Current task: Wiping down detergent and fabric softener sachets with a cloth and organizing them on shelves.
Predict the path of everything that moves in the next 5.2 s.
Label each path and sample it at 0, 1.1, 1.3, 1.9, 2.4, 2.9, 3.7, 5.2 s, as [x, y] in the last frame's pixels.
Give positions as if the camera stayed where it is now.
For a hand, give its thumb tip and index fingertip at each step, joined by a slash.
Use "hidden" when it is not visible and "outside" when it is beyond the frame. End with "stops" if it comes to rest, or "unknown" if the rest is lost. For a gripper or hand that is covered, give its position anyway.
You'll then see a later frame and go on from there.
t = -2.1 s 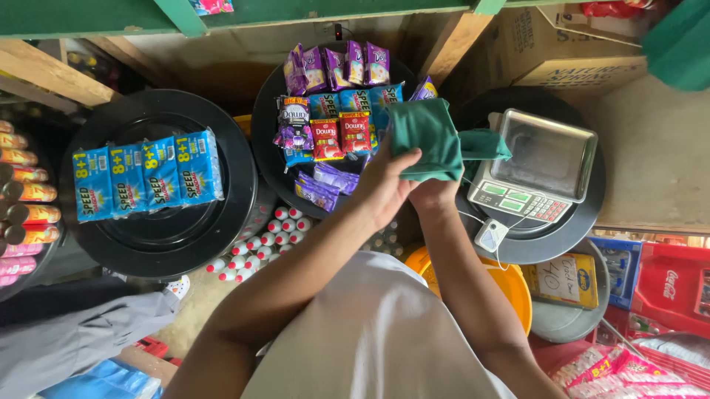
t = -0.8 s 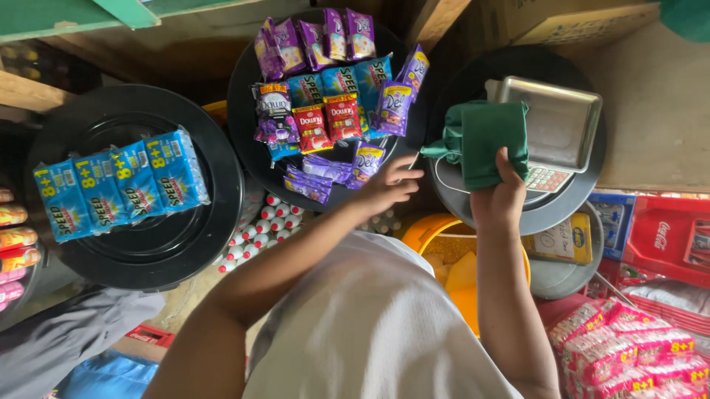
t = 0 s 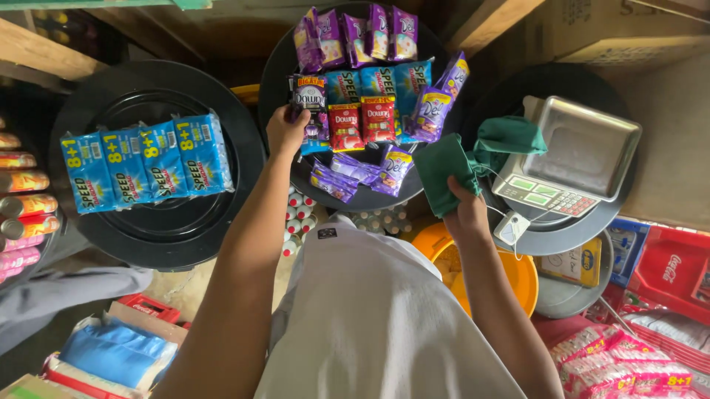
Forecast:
green wiping cloth: [444, 172] [302, 129] [315, 134] [397, 172] [461, 264] [464, 307] [475, 245] [421, 231]
dark purple Downy sachet bundle: [309, 104] [307, 174] [324, 168] [361, 162] [402, 241] [408, 233] [431, 269] [395, 211]
left hand: [310, 111]/[296, 109] [278, 117]/[321, 116] [298, 127]/[336, 119] [321, 140]/[357, 129] [379, 219]/[407, 217] [385, 215]/[424, 206] [407, 225]/[451, 221] [365, 168]/[409, 168]
right hand: [452, 178]/[452, 163] [300, 174]/[290, 131] [318, 143]/[314, 109] [382, 164]/[367, 168] [498, 261]/[459, 244] [453, 357]/[450, 304] [474, 279]/[469, 222] [436, 271]/[424, 223]

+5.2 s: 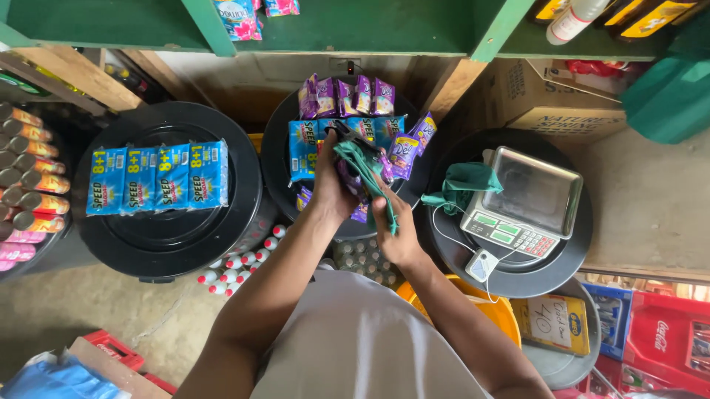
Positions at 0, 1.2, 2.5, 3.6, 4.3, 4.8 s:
green wiping cloth: [366, 172] [385, 188] [334, 163] [295, 41] [375, 177] [395, 204]
dark purple Downy sachet bundle: [349, 166] [350, 197] [299, 124] [276, 6] [283, 36] [283, 36]
left hand: [328, 132]/[362, 137] [370, 219]/[356, 145] [290, 116]/[297, 112] [281, 63]/[266, 39] [293, 141]/[296, 132] [339, 167]/[313, 149]
right hand: [376, 199]/[371, 174] [400, 189]/[379, 199] [309, 147]/[325, 130] [275, 33]/[297, 14] [382, 167]/[379, 163] [403, 211]/[413, 188]

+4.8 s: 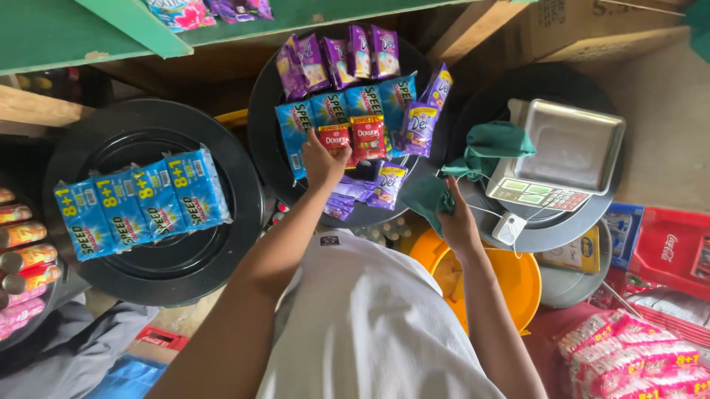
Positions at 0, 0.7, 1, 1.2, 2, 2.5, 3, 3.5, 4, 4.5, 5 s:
green wiping cloth: [428, 198] [411, 158] [394, 184] [403, 182] [423, 223] [418, 211] [441, 237] [416, 200] [400, 182] [385, 204] [376, 192]
red Downy sachet bundle: [335, 143] [377, 180] hidden hidden hidden [406, 231] [378, 220] [382, 192] [362, 188] [321, 147] [323, 178]
left hand: [350, 148]/[314, 130] [353, 154]/[383, 144] [342, 151]/[384, 134] [374, 166]/[399, 142] [392, 185]/[424, 163] [377, 186]/[415, 160] [333, 185]/[382, 166] [354, 158]/[393, 150] [332, 152]/[383, 126] [287, 136]/[330, 123] [321, 175]/[289, 136]
right hand: [438, 209]/[447, 177] [423, 202]/[407, 153] [409, 250]/[384, 191] [399, 213]/[406, 168] [435, 257]/[425, 208] [423, 235]/[411, 192] [439, 243]/[425, 229] [413, 219]/[412, 205] [397, 194]/[397, 189] [402, 200]/[402, 187] [355, 181]/[358, 166]

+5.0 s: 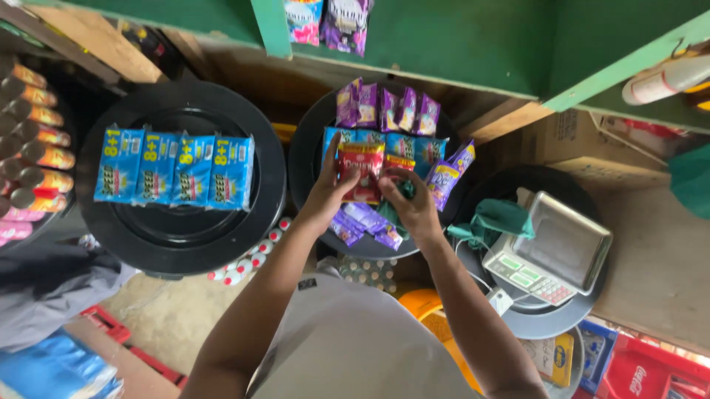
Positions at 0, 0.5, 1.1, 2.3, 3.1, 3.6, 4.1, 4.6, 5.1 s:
green wiping cloth: [397, 199] [372, 125] hidden outside [431, 243] [453, 276] [423, 234] [432, 255] [426, 212]
red Downy sachet bundle: [361, 170] [348, 99] hidden hidden hidden hidden hidden hidden hidden
red Downy sachet bundle: [398, 166] [398, 166] [398, 166] [398, 166] [398, 166] [398, 162] [413, 187] [437, 225] [431, 177]
left hand: [358, 169]/[338, 134] [337, 103]/[324, 58] [302, 2]/outside [296, 14]/outside [371, 172]/[365, 151] [397, 157]/[391, 155] [393, 204]/[424, 207] [396, 196]/[422, 194] [391, 150]/[425, 161]
right hand: [384, 183]/[386, 175] [350, 114]/[363, 100] outside outside [443, 233]/[437, 224] [470, 272]/[459, 268] [412, 251]/[426, 214] [413, 286]/[420, 247] [406, 241]/[415, 200]

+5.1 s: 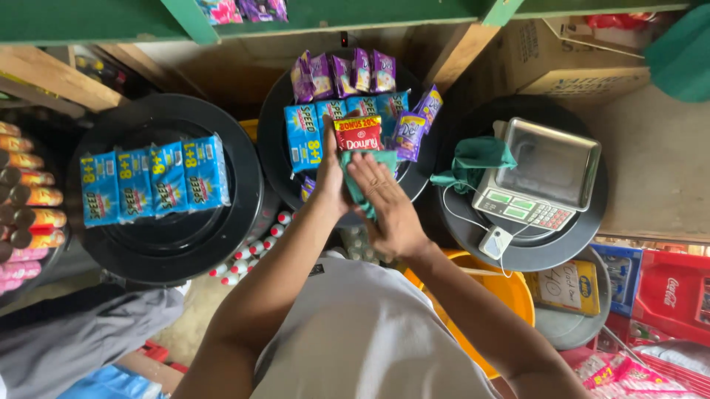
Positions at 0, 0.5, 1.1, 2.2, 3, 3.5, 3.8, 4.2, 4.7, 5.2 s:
green wiping cloth: [368, 175] [335, 121] [364, 111] [344, 104] [334, 172] [334, 93] [328, 112] [338, 147] [369, 152] [319, 76]
red Downy sachet bundle: [358, 136] [314, 116] [299, 87] [292, 88] [287, 94] [308, 130] [303, 135] [275, 109] [292, 121] [277, 48]
left hand: [325, 122]/[369, 126] [300, 95]/[344, 104] [264, 70]/[319, 74] [280, 81]/[301, 73] [261, 62]/[297, 66] [311, 109]/[313, 105] [307, 106]/[300, 102] [277, 87]/[281, 81] [278, 94]/[295, 106] [276, 33]/[280, 32]
right hand: [358, 209]/[352, 165] [331, 145]/[323, 92] [387, 96]/[368, 92] [360, 107]/[359, 93] [346, 155]/[344, 164] [349, 88]/[338, 104] [331, 112]/[328, 127] [343, 141]/[345, 136] [352, 139]/[359, 134] [293, 77]/[305, 69]

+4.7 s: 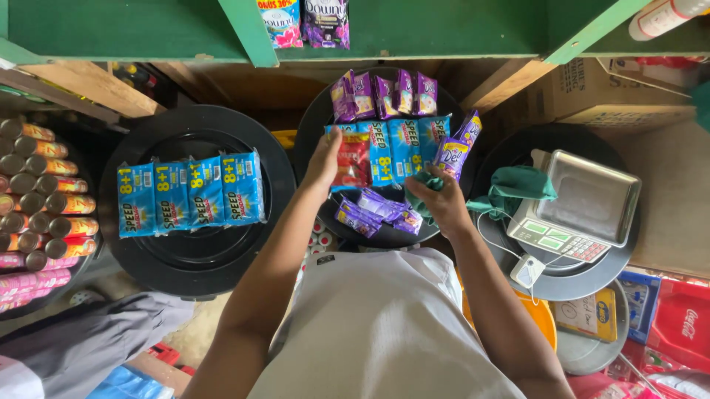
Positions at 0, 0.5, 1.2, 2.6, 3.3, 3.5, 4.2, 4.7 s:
green wiping cloth: [423, 192] [383, 117] hidden [451, 226] [476, 307] [484, 299] [460, 264] [477, 265]
red Downy sachet bundle: [352, 160] [358, 99] hidden hidden hidden hidden hidden hidden
violet Del sachet bundle: [450, 158] [450, 158] [450, 158] [450, 158] [443, 152] [448, 189] [447, 234] [467, 245]
left hand: [334, 128]/[345, 137] [344, 72]/[344, 68] outside [383, 146]/[380, 130] [446, 153]/[434, 153] [446, 191]/[436, 174] [415, 221]/[432, 218] [435, 225]/[457, 214]
right hand: [409, 180]/[412, 171] [359, 118]/[368, 107] outside [456, 211]/[449, 210] [487, 295]/[476, 289] [494, 293]/[488, 278] [449, 290]/[454, 252] [470, 284]/[474, 247]

